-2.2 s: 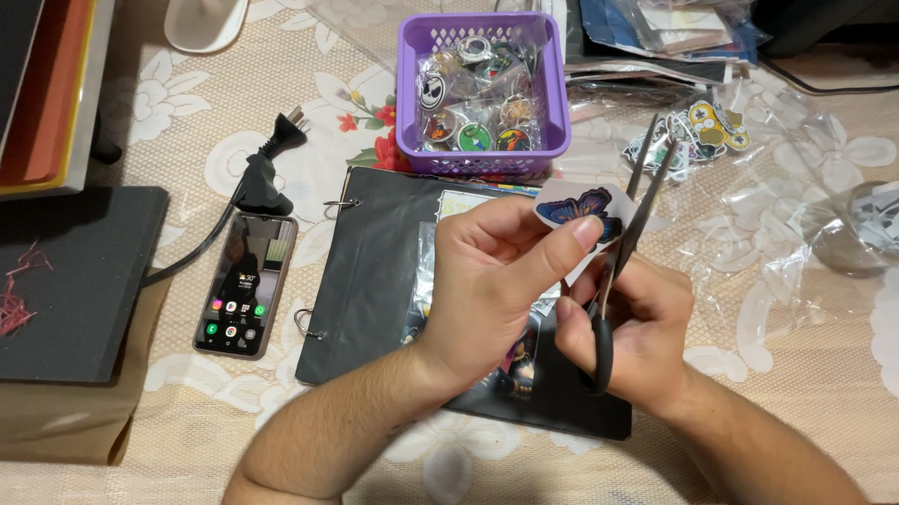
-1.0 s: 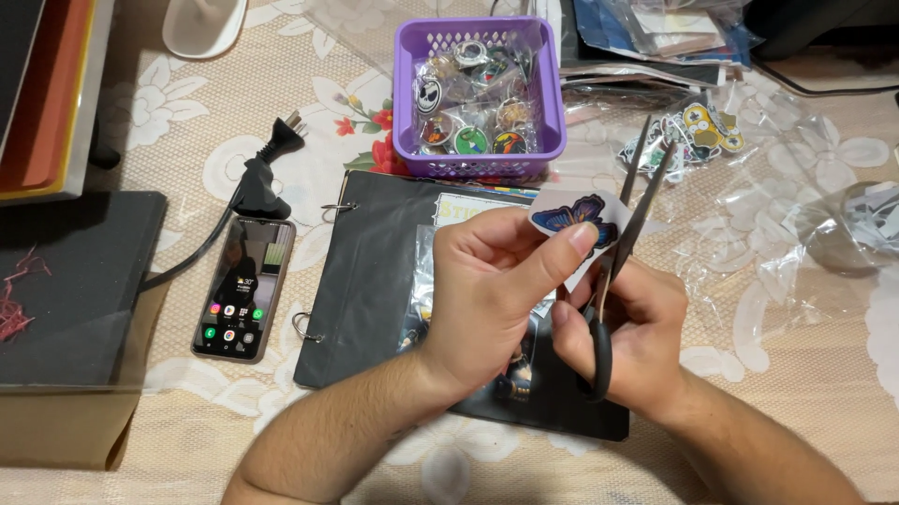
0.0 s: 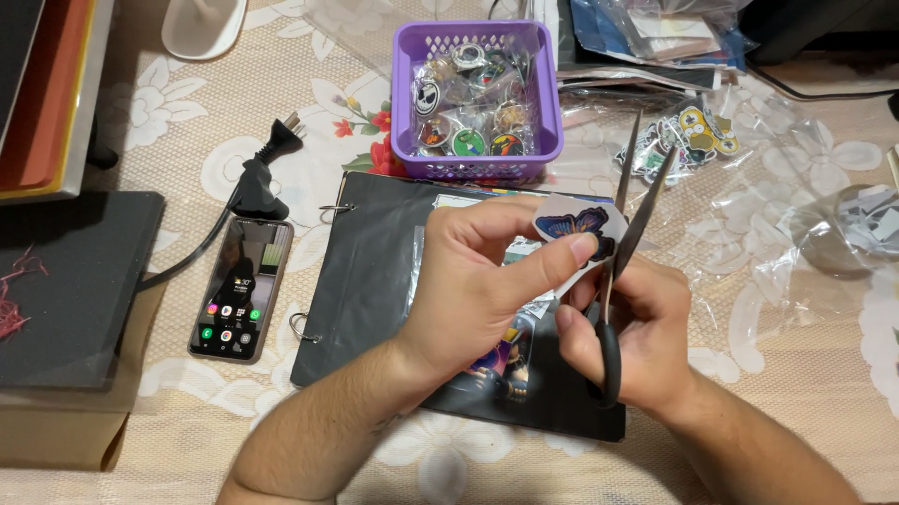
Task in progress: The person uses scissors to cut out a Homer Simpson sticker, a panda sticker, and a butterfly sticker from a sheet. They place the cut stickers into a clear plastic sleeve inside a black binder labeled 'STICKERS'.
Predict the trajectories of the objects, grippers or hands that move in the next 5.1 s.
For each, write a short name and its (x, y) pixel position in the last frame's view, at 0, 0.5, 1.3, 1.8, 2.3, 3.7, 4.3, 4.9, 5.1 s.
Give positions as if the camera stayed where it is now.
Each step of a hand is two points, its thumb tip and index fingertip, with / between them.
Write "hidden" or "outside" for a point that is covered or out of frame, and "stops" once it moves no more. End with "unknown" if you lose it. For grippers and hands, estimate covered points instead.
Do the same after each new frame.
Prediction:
black-handled scissors: (611, 278) (618, 276) (613, 278) (616, 278) (623, 282) (638, 316) (633, 307) stops
blue butterfly sticker: (579, 231) (594, 224) (592, 222) (590, 222) (597, 229) (594, 259) (587, 258) stops
left hand: (591, 241)/(568, 274) (598, 242)/(589, 290) (594, 240)/(581, 285) (593, 241)/(579, 285) (601, 250)/(582, 290) (584, 286)/(558, 282) (582, 262)/(567, 261) (586, 261)/(577, 262) (585, 260)/(578, 260)
right hand: (562, 308)/(586, 317) (562, 304)/(596, 322) (558, 303)/(589, 319) (560, 306)/(592, 325) (570, 310)/(600, 325) (618, 367)/(634, 372) (600, 354)/(632, 361) (593, 353)/(629, 362) (593, 351)/(623, 357)

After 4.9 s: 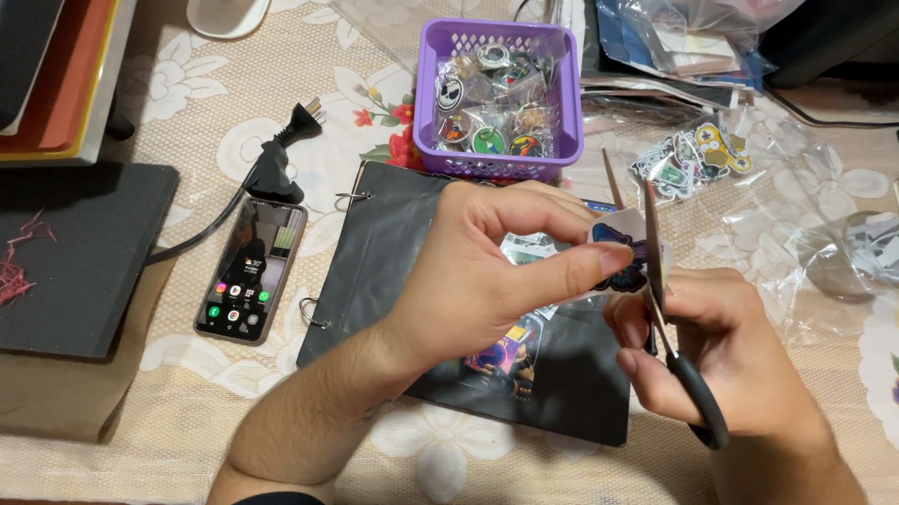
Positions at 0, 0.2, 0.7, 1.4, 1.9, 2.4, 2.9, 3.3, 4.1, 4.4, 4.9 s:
black-handled scissors: (656, 306) (657, 302) (658, 301) (661, 292) (664, 289) (666, 289) (663, 293) (661, 293) (647, 300) (645, 286) (652, 280)
blue butterfly sticker: (621, 255) (622, 254) (625, 251) (634, 260) (642, 265) (634, 257) (623, 249) (616, 241) (600, 227) (604, 219) (616, 243)
left hand: (622, 257)/(612, 258) (621, 256)/(614, 255) (620, 253)/(619, 244) (630, 261)/(626, 261) (644, 271)/(630, 292) (626, 258)/(621, 252) (617, 249)/(616, 228) (609, 240)/(604, 225) (598, 219)/(594, 212) (618, 237)/(615, 246) (640, 252)/(615, 303)
right hand: (615, 351)/(649, 361) (614, 349)/(643, 357) (610, 341)/(640, 348) (611, 334)/(634, 345) (609, 330)/(630, 338) (616, 333)/(642, 347) (613, 336)/(638, 344) (610, 338)/(639, 345) (604, 343)/(628, 349) (591, 329)/(618, 341) (597, 320)/(628, 330)

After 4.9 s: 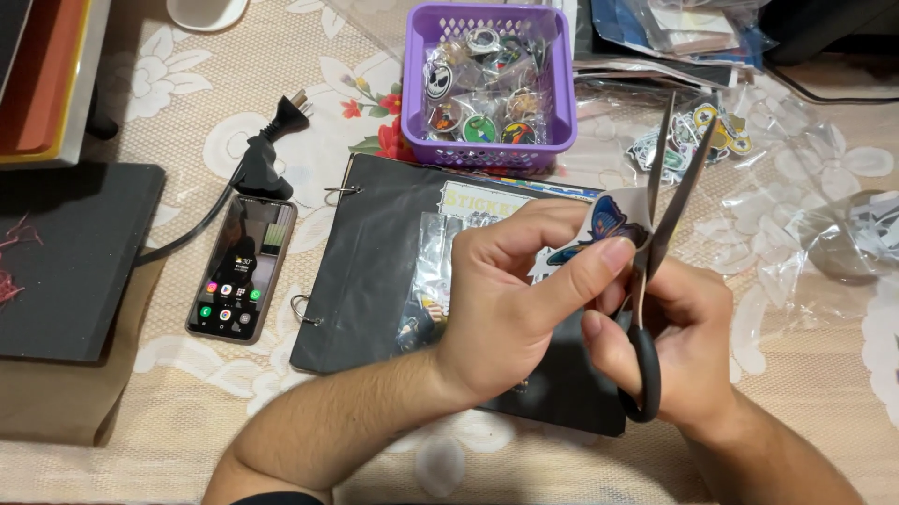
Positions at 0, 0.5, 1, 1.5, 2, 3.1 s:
black-handled scissors: (643, 272) (646, 275) (639, 282) (639, 282) (643, 284) (647, 315)
blue butterfly sticker: (601, 236) (601, 235) (593, 216) (592, 219) (598, 233) (597, 259)
left hand: (626, 246)/(601, 299) (630, 246)/(610, 297) (610, 233)/(607, 223) (607, 235)/(609, 209) (617, 247)/(621, 228) (612, 282)/(605, 271)
right hand: (587, 315)/(619, 324) (592, 318)/(618, 328) (588, 326)/(613, 332) (587, 325)/(612, 333) (590, 323)/(618, 330) (610, 356)/(637, 364)

